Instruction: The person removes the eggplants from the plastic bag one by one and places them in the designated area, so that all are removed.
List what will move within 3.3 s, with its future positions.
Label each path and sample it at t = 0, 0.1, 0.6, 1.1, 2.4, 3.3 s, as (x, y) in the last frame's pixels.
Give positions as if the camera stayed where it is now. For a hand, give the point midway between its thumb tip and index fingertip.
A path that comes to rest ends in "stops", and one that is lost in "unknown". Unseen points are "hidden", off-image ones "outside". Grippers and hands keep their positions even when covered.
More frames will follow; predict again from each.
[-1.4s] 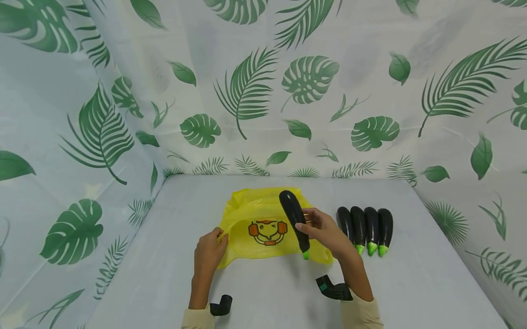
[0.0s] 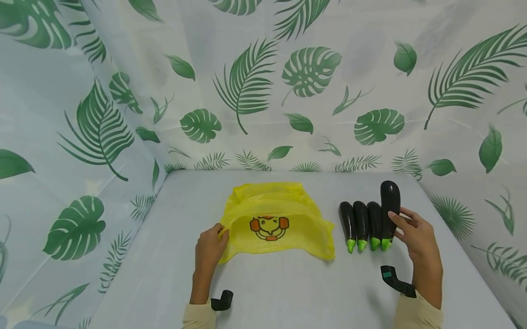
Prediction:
dark purple eggplant with green stem: (390, 212) (396, 211) (415, 217) (408, 227) (401, 226) (402, 226)
right hand: (401, 210) (406, 210) (424, 215) (415, 227) stops

